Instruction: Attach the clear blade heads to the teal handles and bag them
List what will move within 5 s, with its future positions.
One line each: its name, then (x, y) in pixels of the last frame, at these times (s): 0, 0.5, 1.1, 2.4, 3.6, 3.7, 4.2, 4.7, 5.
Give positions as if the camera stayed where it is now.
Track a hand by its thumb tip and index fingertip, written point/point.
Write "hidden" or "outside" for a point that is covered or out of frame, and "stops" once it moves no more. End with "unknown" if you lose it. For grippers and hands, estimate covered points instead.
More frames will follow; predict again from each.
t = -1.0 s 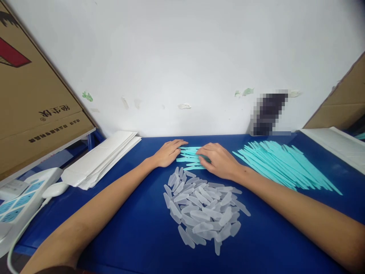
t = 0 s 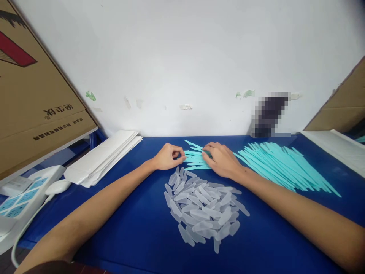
clear blade head: hidden (189, 174) (171, 138) (179, 139) (183, 144) stops
left hand: (186, 157)/(183, 160) (189, 176)/(188, 176) (175, 141)/(173, 137) (177, 139)/(176, 140) (182, 144)/(183, 144) (182, 145)/(183, 145) (183, 157)/(184, 159) (173, 170)/(181, 168) (174, 168)/(177, 167)
right hand: (204, 152)/(202, 153) (209, 149)/(202, 148) (209, 145)/(207, 148) (206, 147)/(205, 150) (207, 149)/(200, 145) (206, 151)/(201, 149) (205, 152)/(205, 155) (206, 148)/(205, 151) (203, 152)/(202, 151)

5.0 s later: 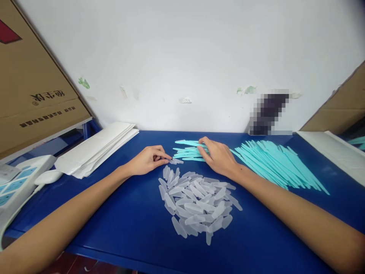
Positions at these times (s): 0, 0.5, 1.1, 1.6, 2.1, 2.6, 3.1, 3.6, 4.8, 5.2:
teal plastic handle: hidden (191, 149) (190, 148) (193, 142) (197, 139) stops
clear blade head: (173, 161) (168, 149) (169, 149) (176, 141) (187, 135) stops
teal plastic handle: hidden hidden hidden hidden hidden (191, 149) (191, 149) (189, 152) (197, 140) (196, 140)
clear blade head: (179, 161) (179, 161) (179, 161) (179, 161) (179, 161) (177, 161) (173, 148) (175, 155) (185, 136) (186, 137)
left hand: (170, 162)/(173, 161) (167, 153)/(165, 153) (167, 150)/(167, 149) (172, 147)/(173, 143) (178, 160)/(180, 161) (178, 159)/(176, 161) (173, 149)/(172, 147) (176, 155)/(175, 152) (168, 154)/(171, 156) (172, 170)/(171, 165)
right hand: (200, 147)/(199, 146) (199, 150)/(197, 150) (198, 150)/(194, 149) (201, 146)/(195, 143) (201, 152)/(202, 153) (197, 148)/(197, 151) (196, 152)/(191, 149) (197, 153)/(187, 150) (205, 146)/(198, 146) (200, 146)/(197, 144)

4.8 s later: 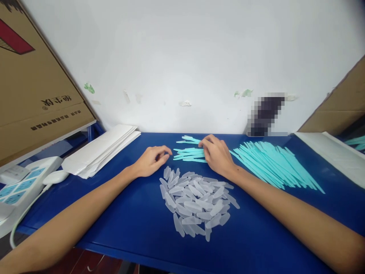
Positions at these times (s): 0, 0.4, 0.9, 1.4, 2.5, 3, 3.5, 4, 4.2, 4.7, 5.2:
teal plastic handle: hidden hidden hidden (191, 151) (188, 146) (188, 145) (190, 149) (194, 142) (194, 142) (194, 142) hidden
clear blade head: hidden hidden (171, 167) (171, 169) (167, 144) (166, 144) (174, 147) (180, 141) stops
clear blade head: hidden hidden hidden hidden (169, 169) (169, 169) (169, 169) (170, 169) (172, 169) (169, 153) (169, 149)
left hand: (169, 155)/(172, 156) (172, 170)/(172, 165) (168, 165)/(177, 165) (170, 170)/(172, 168) (165, 146)/(169, 144) (165, 145)/(169, 144) (172, 149)/(177, 148) (169, 167)/(168, 167) (172, 173)/(173, 169) (170, 155)/(171, 147) (170, 147)/(168, 148)
right hand: (205, 147)/(198, 148) (200, 147)/(197, 145) (199, 153)/(197, 150) (198, 152)/(196, 153) (199, 149)/(194, 147) (200, 149)/(194, 147) (198, 152)/(191, 149) (205, 144)/(200, 142) (204, 144)/(199, 142) (200, 146)/(201, 144) (200, 146)/(201, 148)

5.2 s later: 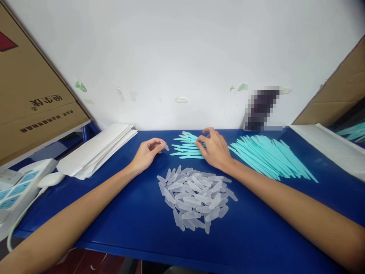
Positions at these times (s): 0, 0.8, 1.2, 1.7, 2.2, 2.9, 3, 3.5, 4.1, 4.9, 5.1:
clear blade head: (167, 147) (169, 144) (169, 144) (170, 145) (177, 139) hidden hidden hidden hidden hidden hidden
clear blade head: hidden hidden hidden hidden hidden hidden hidden hidden (179, 169) (176, 169) (168, 146)
left hand: (167, 145)/(166, 145) (168, 147)/(165, 145) (168, 147)/(165, 145) (168, 148)/(167, 146) (171, 150)/(174, 145) (176, 165)/(180, 166) (176, 165)/(180, 166) (176, 165)/(181, 166) (176, 169)/(187, 169) (176, 167)/(175, 167) (167, 148)/(167, 145)
right hand: (198, 142)/(198, 144) (194, 146)/(192, 146) (194, 147)/(190, 145) (192, 149)/(189, 150) (202, 143)/(195, 138) (197, 146)/(197, 148) stops

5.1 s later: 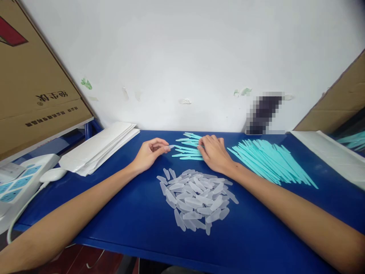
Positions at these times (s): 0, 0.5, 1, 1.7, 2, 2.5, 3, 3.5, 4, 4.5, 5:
teal plastic handle: hidden hidden hidden hidden hidden hidden (190, 150) (187, 141) (185, 143) (184, 144) (192, 145)
clear blade head: hidden hidden hidden hidden hidden (173, 175) (176, 164) (164, 141) (164, 142) (167, 143) (178, 145)
left hand: (170, 148)/(169, 145) (166, 144)/(165, 142) (166, 143)/(164, 140) (167, 147)/(167, 145) (168, 148)/(170, 143) (175, 174)/(178, 173) (176, 162)/(178, 160) (164, 139)/(161, 140) (163, 136)/(160, 145) (165, 139)/(161, 148) (168, 143)/(171, 141)
right hand: (200, 146)/(200, 148) (198, 150)/(193, 150) (197, 148)/(190, 143) (195, 151)/(189, 144) (196, 150)/(190, 145) (200, 148)/(196, 149) (197, 149)/(199, 151) (197, 146)/(197, 148) (198, 147)/(193, 145) (196, 149)/(191, 146) (200, 145)/(196, 143)

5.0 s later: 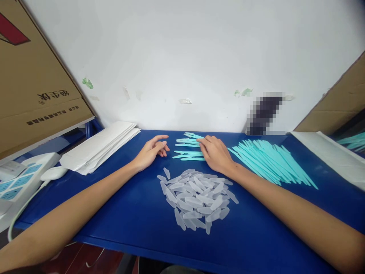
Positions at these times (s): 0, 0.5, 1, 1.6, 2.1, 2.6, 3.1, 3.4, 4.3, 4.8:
teal plastic handle: hidden (190, 153) (190, 151) (190, 143) (187, 142) (189, 142) (185, 146) (185, 146) hidden hidden
clear blade head: (167, 174) (169, 173) (171, 159) (166, 142) (167, 140) (169, 140) (169, 146) (170, 145) hidden hidden
clear blade head: hidden hidden hidden hidden hidden hidden hidden (162, 178) (168, 170) (167, 146)
left hand: (168, 143)/(171, 140) (172, 174)/(174, 171) (172, 159)/(178, 155) (165, 142)/(162, 141) (165, 143)/(165, 140) (166, 144)/(165, 141) (168, 148)/(168, 146) (169, 148)/(170, 140) (166, 172)/(164, 170) (165, 148)/(166, 147)
right hand: (201, 145)/(197, 143) (201, 151)/(201, 152) (200, 149)/(201, 150) (197, 147)/(199, 151) (199, 147)/(195, 147) (200, 145)/(197, 146) (197, 149)/(194, 149) (197, 149)/(193, 149) (196, 152)/(197, 156) (195, 152)/(196, 155)

